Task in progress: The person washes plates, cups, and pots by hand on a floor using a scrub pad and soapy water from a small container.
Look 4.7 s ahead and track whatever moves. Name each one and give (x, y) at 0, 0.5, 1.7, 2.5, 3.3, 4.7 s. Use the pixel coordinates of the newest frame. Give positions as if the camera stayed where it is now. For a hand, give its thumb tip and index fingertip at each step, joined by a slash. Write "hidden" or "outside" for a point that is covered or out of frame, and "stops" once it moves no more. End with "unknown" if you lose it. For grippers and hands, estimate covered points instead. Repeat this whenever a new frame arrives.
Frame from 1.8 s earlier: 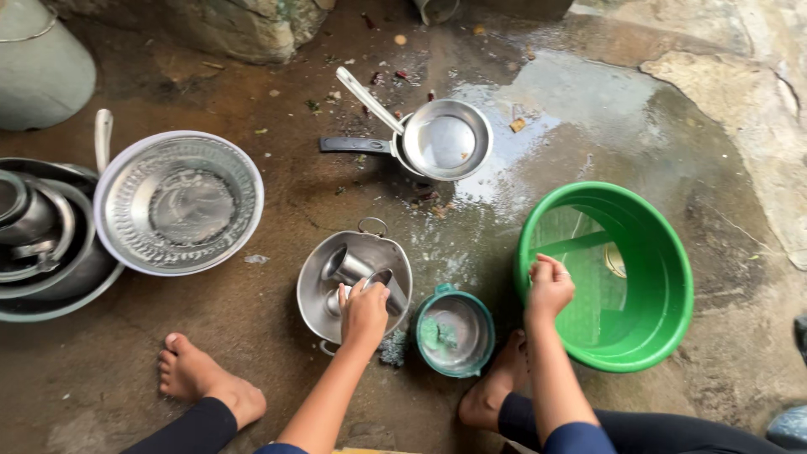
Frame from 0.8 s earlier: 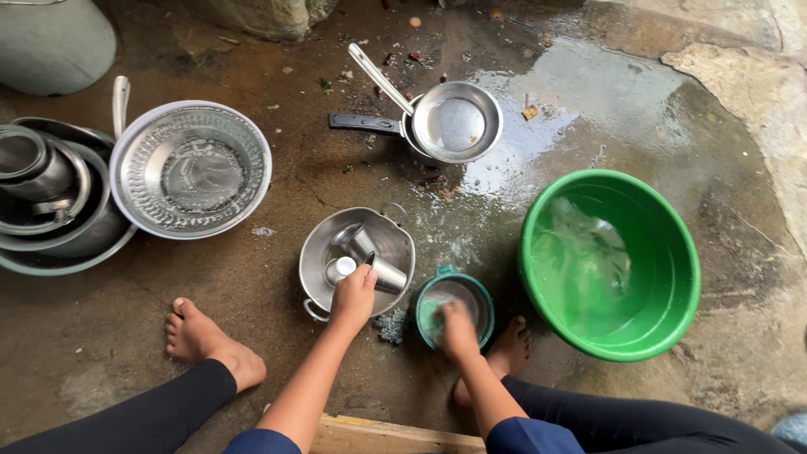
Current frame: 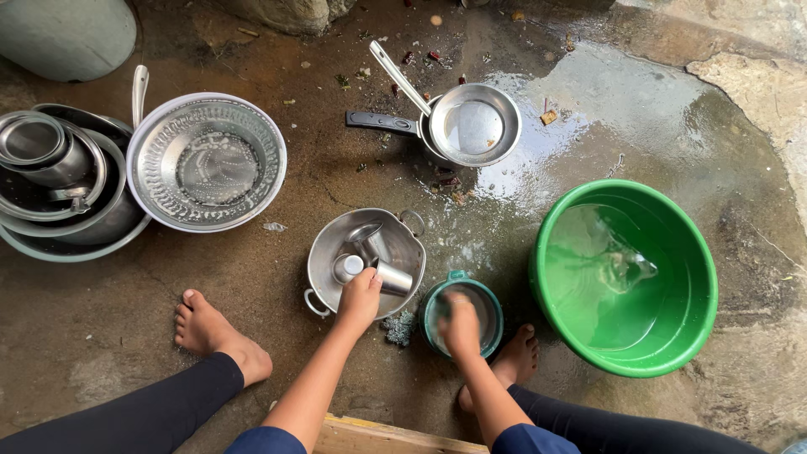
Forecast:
steel tumbler: (393, 279) (394, 280) (398, 305) (374, 292) (390, 272) (206, 144)
green scrub pad: (441, 310) (445, 293) (414, 288) hidden hidden (457, 328)
left hand: (380, 276)/(381, 275) (380, 279)/(385, 274) (396, 271)/(408, 277) (376, 267)/(383, 276) (401, 301)/(384, 264) (356, 279)/(362, 260)
right hand: (449, 316)/(456, 300) (446, 287)/(446, 275) (443, 248)/(423, 270) (357, 327)/(362, 311) (425, 223)/(418, 235) (455, 340)/(463, 327)

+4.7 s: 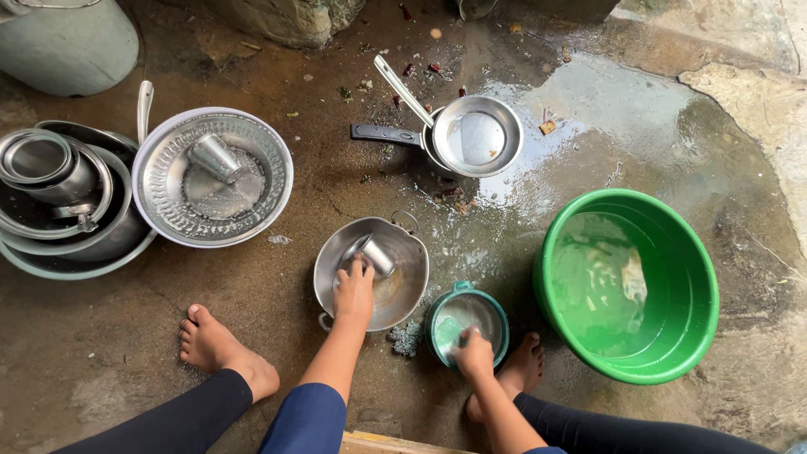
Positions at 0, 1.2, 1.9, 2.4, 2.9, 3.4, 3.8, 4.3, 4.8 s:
steel tumbler: (351, 267) (403, 297) (395, 286) (403, 287) (395, 292) (405, 279) (436, 279) (439, 273) (268, 203)
left hand: (360, 291)/(366, 271) (401, 276)/(400, 282) (385, 278)/(389, 285) (399, 277)/(403, 302) (395, 283)/(412, 291) (400, 273)/(405, 281) (416, 295)/(429, 282) (431, 308)/(432, 312) (268, 215)/(269, 211)
right hand: (459, 350)/(466, 336) (399, 329)/(387, 303) (369, 321)/(368, 309) (388, 286)/(395, 305) (378, 294)/(388, 308) (418, 283)/(419, 264) (420, 301)/(414, 286) (451, 260)/(440, 261) (402, 265)/(399, 289)

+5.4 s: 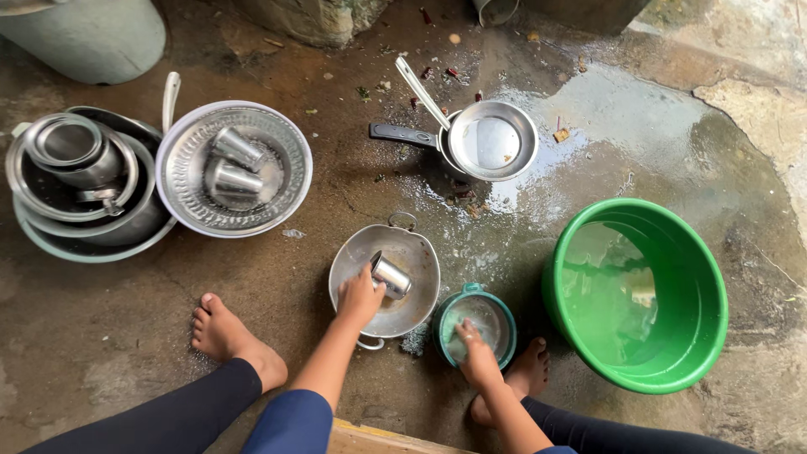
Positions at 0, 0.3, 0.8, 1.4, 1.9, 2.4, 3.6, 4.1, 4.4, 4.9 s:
large steel tumbler: (390, 276) (402, 302) (414, 296) (418, 294) (439, 279) (432, 290) (413, 306) (397, 295) stops
green scrub pad: hidden hidden hidden hidden hidden hidden hidden (479, 314) (481, 317) (451, 302)
left hand: (381, 286)/(367, 266) (375, 294)/(386, 300) (398, 286)/(405, 288) (421, 300)/(425, 300) (433, 306)/(437, 300) (419, 284)/(426, 272) (375, 289)/(384, 294) (366, 279)/(380, 283) (372, 278)/(385, 280) (374, 275)/(389, 277)
right hand: (465, 356)/(458, 323) (481, 337)/(483, 334) (448, 292)/(442, 280) (419, 329)/(431, 278) (460, 264)/(440, 269) (434, 295)/(434, 277) (433, 283)/(421, 294) (473, 314)/(478, 315) (467, 339)/(474, 316) (454, 300)/(454, 299)

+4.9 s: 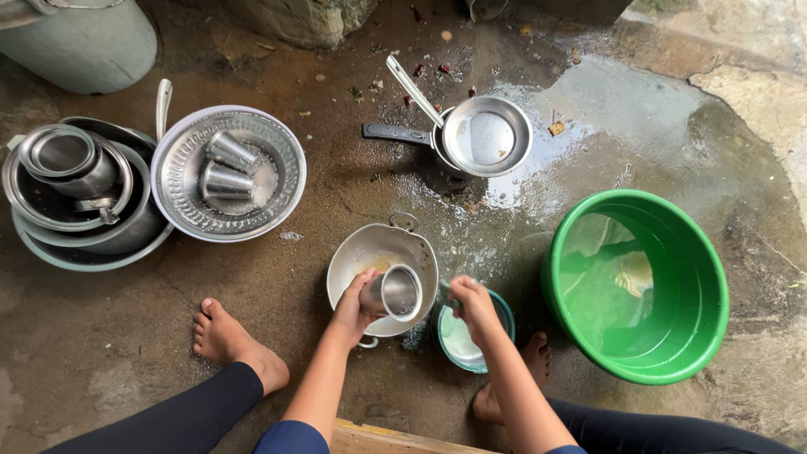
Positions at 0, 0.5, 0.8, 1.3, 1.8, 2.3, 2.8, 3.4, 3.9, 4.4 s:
large steel tumbler: (393, 293) (392, 310) (385, 295) (398, 304) (399, 298) (397, 275) (384, 287) (277, 171) (251, 180) (251, 180)
two-handled metal wok: (382, 280) (382, 280) (382, 280) (382, 280) (382, 280) (382, 280) (382, 280) (382, 280) (382, 280) (377, 264)
green scrub pad: (448, 295) hidden hidden hidden hidden hidden hidden (439, 296) (473, 319) (471, 333)
left hand: (368, 270)/(384, 272) (378, 290)/(385, 293) (378, 275)/(382, 275) (394, 282)/(391, 282) (392, 275)/(395, 271) (379, 263)/(386, 265) (353, 264)/(390, 256) (286, 187)/(281, 189) (300, 229)/(294, 215) (392, 312)/(393, 309)
right hand: (450, 293)/(450, 292) (378, 357)/(379, 336) (375, 337)/(374, 326) (392, 332)/(370, 304) (394, 331)/(380, 308) (379, 285)/(388, 295) (364, 302)/(387, 302) (439, 265)/(440, 277) (472, 304)/(473, 309) (465, 333)/(477, 311)

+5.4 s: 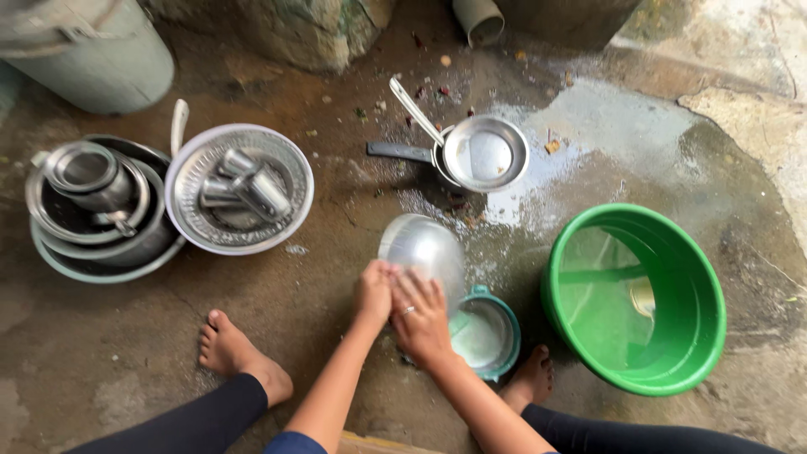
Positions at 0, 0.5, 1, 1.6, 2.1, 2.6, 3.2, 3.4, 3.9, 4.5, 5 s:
two-handled metal wok: (422, 261) (400, 247) (422, 274) (399, 236) (410, 291) (409, 287) (400, 266) (407, 273) (402, 271) (406, 249) (391, 261)
left hand: (380, 261)/(388, 267) (343, 252)/(358, 253) (366, 252)/(374, 262) (327, 270)/(351, 254) (346, 242)/(357, 255) (369, 253)/(368, 271) (326, 248)/(355, 256) (326, 258)/(357, 254) (317, 271)/(348, 257) (396, 274)/(361, 265) (373, 307)/(373, 300)
right hand: (405, 297)/(403, 276) (379, 316)/(369, 296) (390, 237)/(391, 218) (427, 261)/(450, 226) (463, 215)/(465, 248) (392, 266)/(397, 232) (452, 238)/(453, 217) (395, 252)/(410, 224) (483, 256)/(477, 242) (407, 294)/(411, 306) (473, 307)/(484, 311)

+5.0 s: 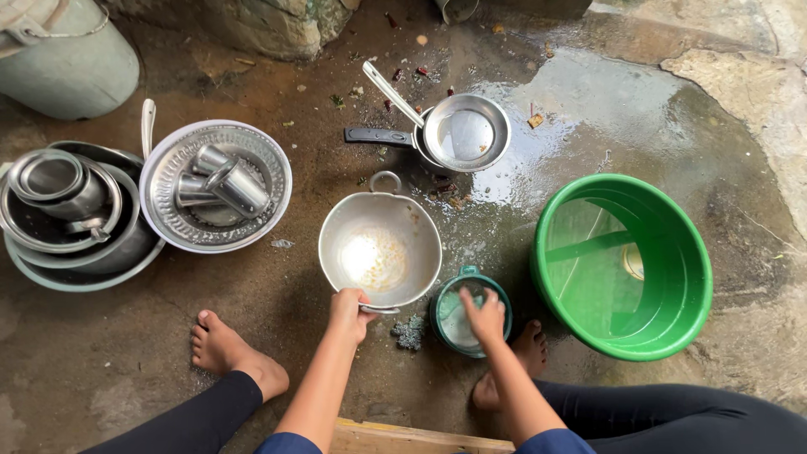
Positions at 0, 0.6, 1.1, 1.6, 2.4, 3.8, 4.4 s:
two-handled metal wok: (380, 250) (386, 242) (394, 244) (380, 237) (398, 234) (389, 254) (402, 258)
green scrub pad: (475, 299) (478, 306) (462, 267) hidden hidden hidden hidden
left hand: (365, 297)/(365, 291) (367, 289)/(371, 285) (347, 267)/(355, 263) (321, 261)/(337, 253) (336, 246)/(360, 250) (344, 281)/(340, 257) (347, 282)/(349, 228)
right hand: (466, 290)/(478, 293) (482, 320)/(483, 303) (464, 265)/(458, 257) (403, 318)/(384, 283) (389, 307)/(372, 292) (387, 341)/(379, 304) (455, 294)/(434, 267)

